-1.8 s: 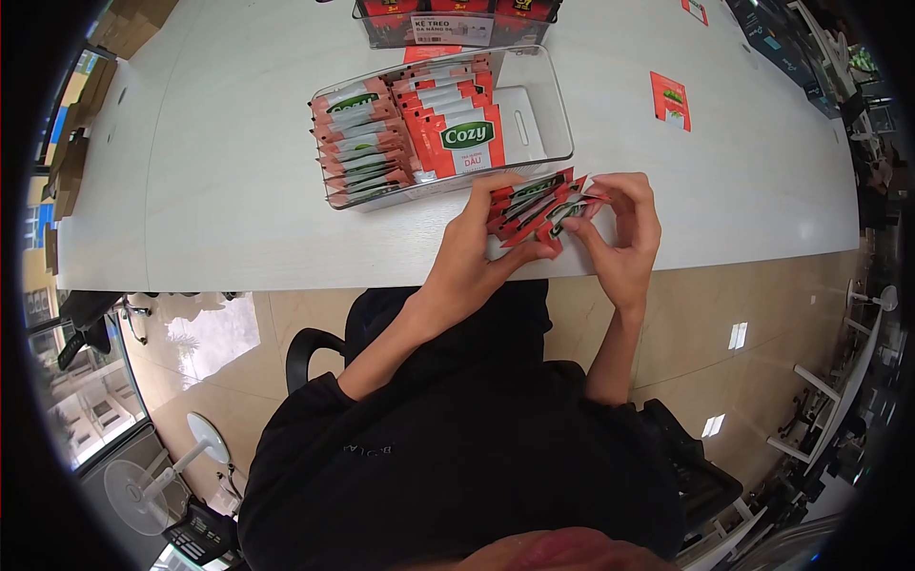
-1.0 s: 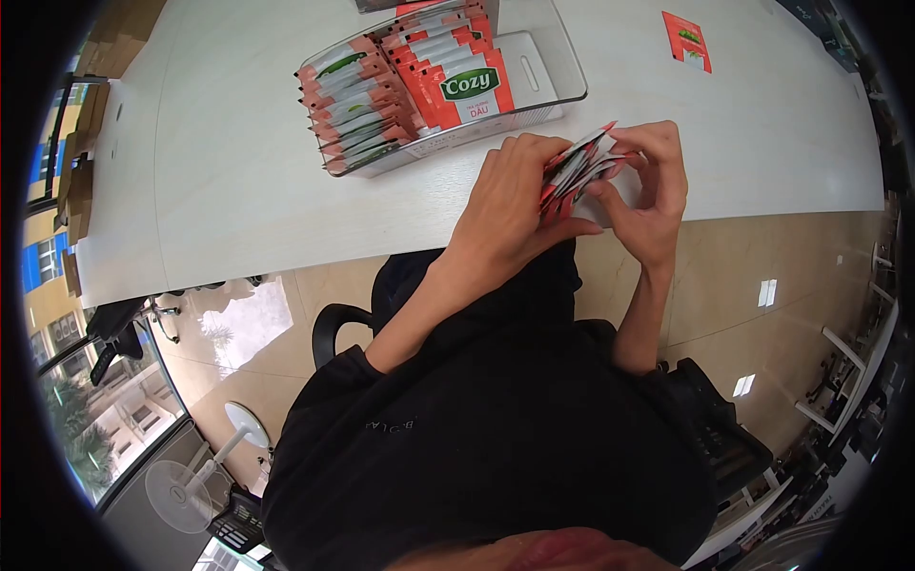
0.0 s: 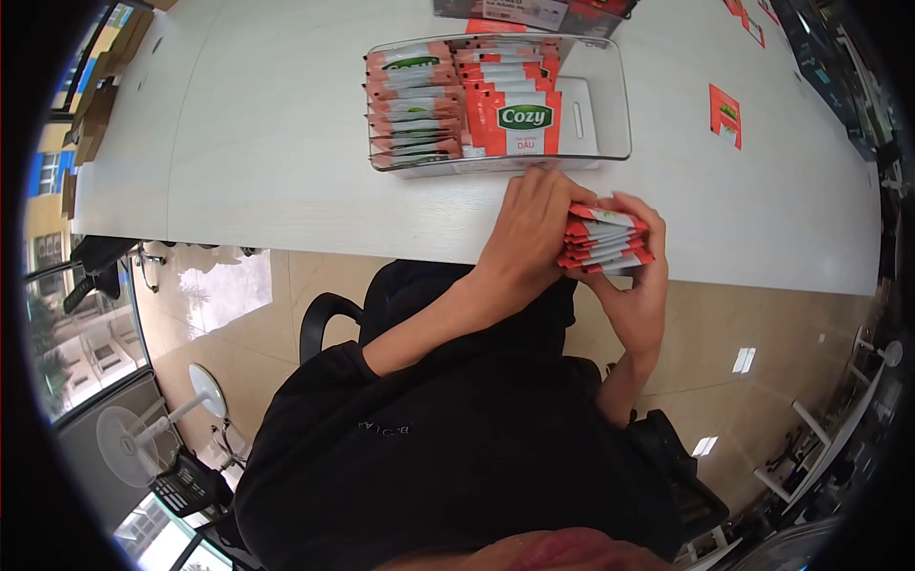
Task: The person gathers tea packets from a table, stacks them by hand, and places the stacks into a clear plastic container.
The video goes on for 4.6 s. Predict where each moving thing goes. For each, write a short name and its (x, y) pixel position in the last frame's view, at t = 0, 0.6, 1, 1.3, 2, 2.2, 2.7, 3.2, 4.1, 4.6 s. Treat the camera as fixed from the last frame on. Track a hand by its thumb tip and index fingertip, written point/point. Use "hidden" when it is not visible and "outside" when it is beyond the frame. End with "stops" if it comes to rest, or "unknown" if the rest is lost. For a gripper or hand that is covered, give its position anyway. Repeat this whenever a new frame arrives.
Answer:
stack of red tea packets: (605, 240) (596, 241) (578, 240) (574, 240) (598, 134) (548, 114) (528, 131) (516, 123) stops
left hand: (575, 246)/(590, 198) (555, 247)/(569, 195) (516, 243)/(552, 202) (519, 250)/(557, 197) (517, 162)/(537, 90) (500, 142)/(504, 71) (484, 130)/(477, 70) (372, 139)/(348, 113) (356, 154)/(371, 149) (349, 157)/(367, 153)
right hand: (570, 270)/(616, 196) (585, 255)/(581, 206) (553, 249)/(577, 182) (549, 247)/(577, 181) (600, 153)/(603, 98) (564, 140)/(553, 82) (552, 145)/(527, 101) (535, 128)/(535, 85) (743, 65)/(749, 53) (733, 37)/(760, 36)

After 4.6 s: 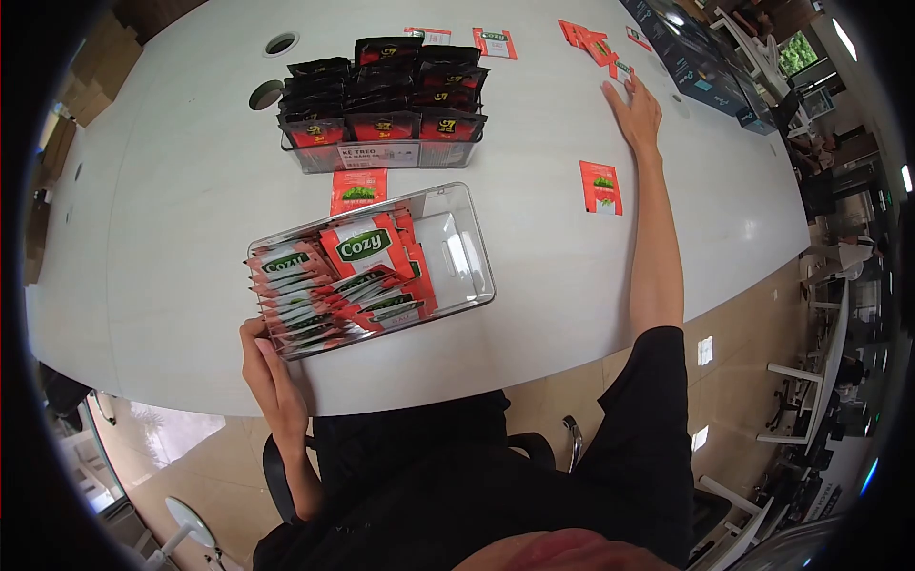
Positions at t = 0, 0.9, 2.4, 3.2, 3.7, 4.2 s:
stack of red tea packets: (380, 297) (380, 297) (380, 297) (376, 303) (366, 310) (351, 318)
red Cozy tea packet: (622, 70) (582, 149) (342, 268) (370, 247) (373, 240) (377, 248)
small bunch of red tea packets: hidden hidden hidden hidden (365, 326) (398, 312)
right hand: (603, 89)/(631, 75) (578, 167)/(592, 125) (389, 255)/(361, 237) (414, 304)/(387, 267) (421, 305)/(396, 290) (455, 275)/(451, 252)

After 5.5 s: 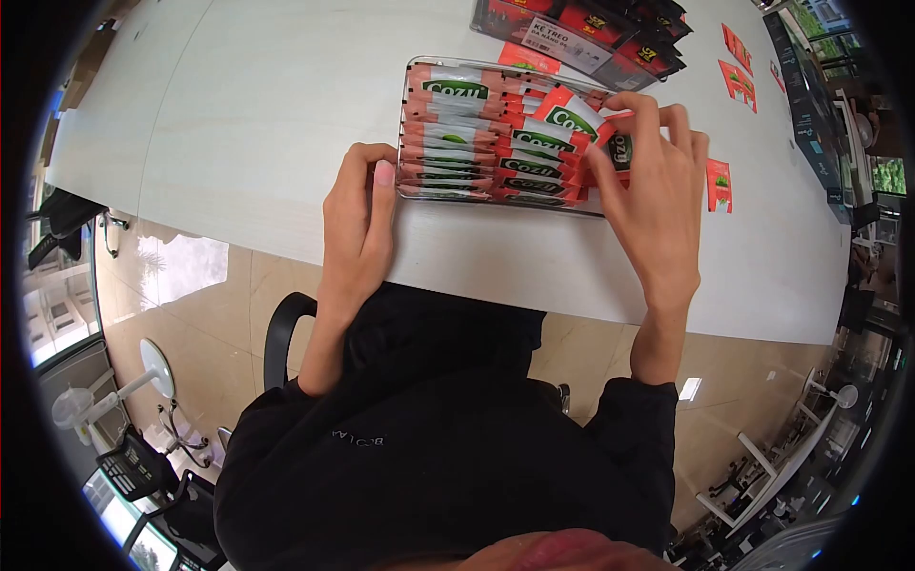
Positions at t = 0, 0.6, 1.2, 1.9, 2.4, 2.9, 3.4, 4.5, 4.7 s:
red Cozy tea packet: (568, 123) (564, 141) (543, 128) (546, 121) hidden hidden hidden hidden hidden
red tea packet with leaf picture: (719, 186) (719, 186) (719, 186) (719, 186) (719, 186) (719, 186) (719, 186) (723, 153) (665, 148)
left hand: (383, 163)/(394, 163) (382, 167)/(392, 156) (383, 168)/(389, 153) (384, 168)/(392, 157) (385, 171)/(390, 153) (443, 217)/(422, 136) (459, 197)/(448, 117) (396, 157)/(385, 109) (394, 159)/(384, 111)
right hand: (604, 144)/(620, 112) (587, 160)/(594, 116) (589, 164)/(571, 133) (578, 148)/(593, 134) (546, 193)/(545, 121) (481, 173)/(471, 97) (555, 153)/(543, 91) (716, 163)/(741, 129) (689, 155)/(726, 119)

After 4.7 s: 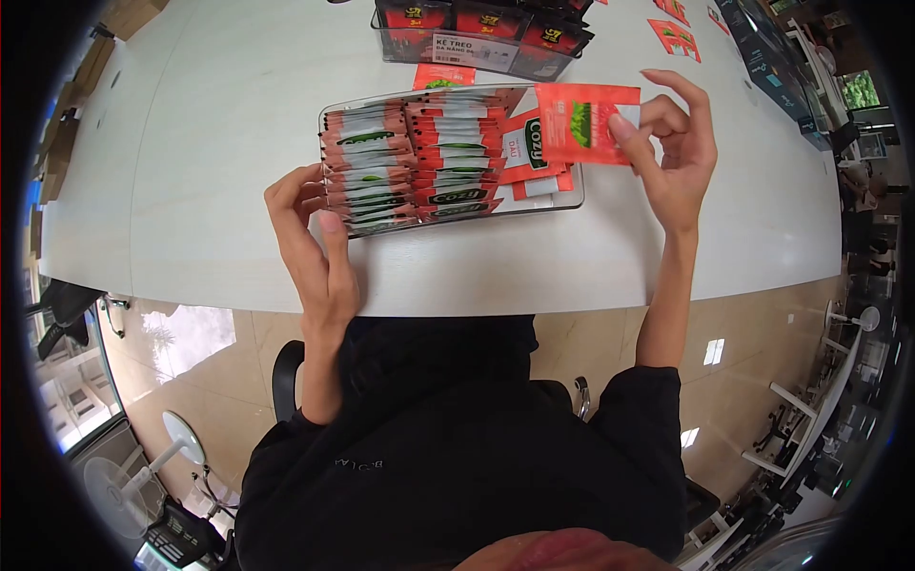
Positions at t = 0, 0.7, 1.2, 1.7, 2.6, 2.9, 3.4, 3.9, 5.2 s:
red tea packet with leaf picture: (588, 124) (548, 142) (531, 159) (528, 159) (546, 133) (544, 131) (556, 139) (563, 143) (602, 104)
small bunch of red tea packets: (526, 157) (526, 157) (526, 157) (517, 130) (535, 125) (534, 126) (551, 140) (555, 140) (573, 119)
clear plastic container: (452, 158) (452, 158) (452, 158) (452, 156) (477, 158) (477, 149) stops
left hand: (326, 206)/(312, 164) (306, 213)/(300, 167) (320, 208)/(306, 166) (330, 209)/(310, 171) (368, 230)/(350, 181) (372, 232)/(352, 182) (371, 228)/(354, 183) (363, 224)/(351, 182) (351, 223)/(344, 182)
right hand: (615, 124)/(644, 75) (575, 184)/(583, 138) (584, 162)/(592, 120) (558, 165)/(574, 118) (561, 147)/(583, 101) (564, 143)/(576, 99) (571, 168)/(536, 117) (575, 158)/(552, 108) (601, 117)/(573, 69)

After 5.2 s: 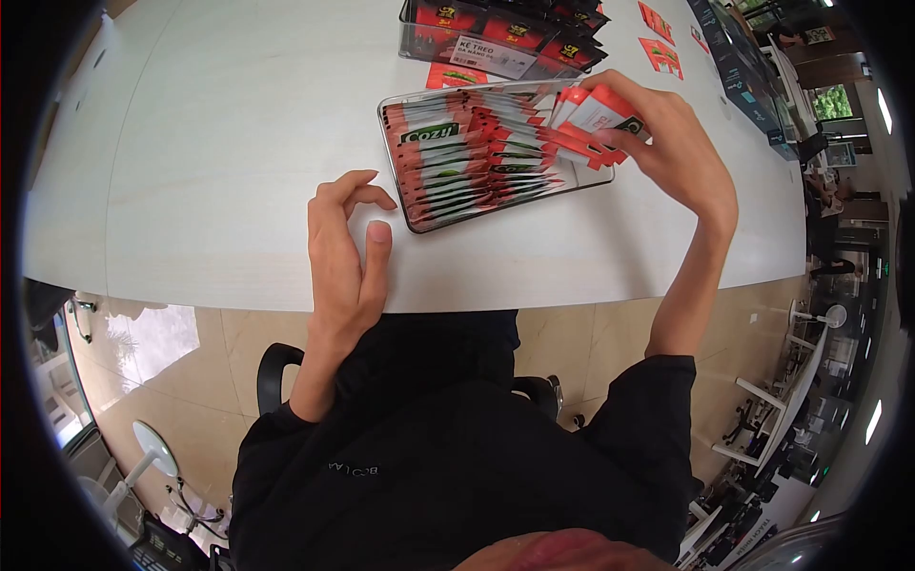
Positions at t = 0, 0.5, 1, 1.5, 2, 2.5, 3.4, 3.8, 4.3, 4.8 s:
red tea packet with leaf picture: (612, 117) (626, 119) (578, 141) (567, 134) (563, 126) (571, 118) (562, 127) stops
small bunch of red tea packets: (588, 128) (593, 126) (568, 134) (565, 125) (559, 120) stops
left hand: (379, 214)/(367, 172) (380, 213)/(366, 173) (385, 208)/(367, 169) (383, 208)/(368, 168) (386, 205)/(371, 166) (388, 205)/(373, 167) (389, 203)/(381, 177) (392, 199)/(387, 174) (378, 196)/(379, 176) (369, 204)/(368, 193)
right hand: (610, 129)/(594, 85) (614, 129)/(617, 97) (586, 149)/(562, 92) (574, 158)/(571, 90) (580, 120)/(557, 98) (581, 138)/(572, 90) (597, 74)/(600, 71) (588, 74)/(583, 77) (601, 89)/(594, 94) (596, 90)/(593, 90)

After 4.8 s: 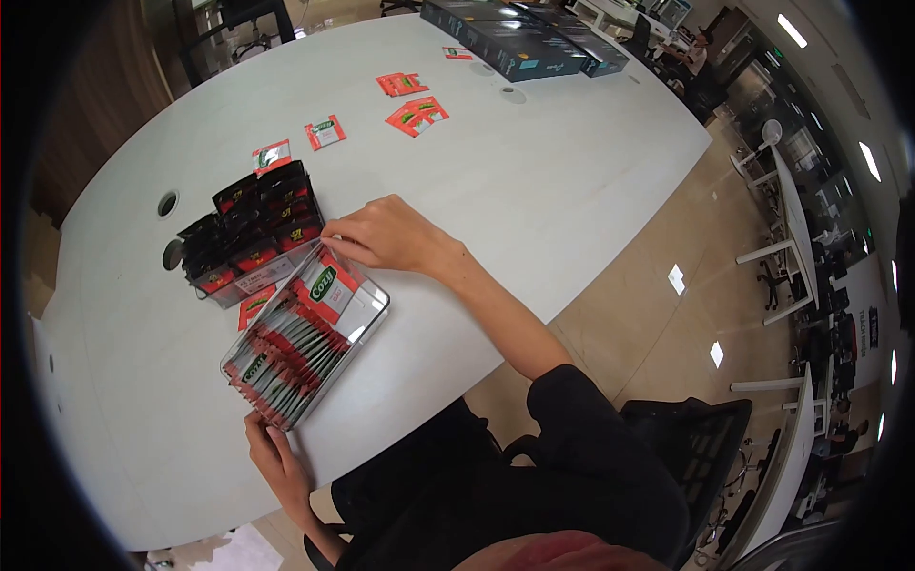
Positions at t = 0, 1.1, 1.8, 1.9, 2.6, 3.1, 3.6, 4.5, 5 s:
clear plastic container: (306, 334) (306, 334) (314, 329) (315, 328) (320, 325) (337, 331) (335, 321) (326, 283) (326, 283)
left hand: (268, 424)/(267, 414) (345, 416)/(327, 405) (383, 465)/(383, 460) (359, 486)/(364, 488) (239, 320)/(228, 326) (258, 363)/(243, 339) (244, 382)/(229, 365) (390, 414)/(381, 405) (393, 425)/(374, 409)
right hand: (333, 246)/(337, 241) (363, 214)/(371, 209) (348, 247)/(348, 231) (348, 249)/(348, 232) (346, 247)/(345, 232) (354, 248)/(345, 237) (350, 251)/(363, 245) (392, 427)/(390, 424) (394, 420)/(384, 412)

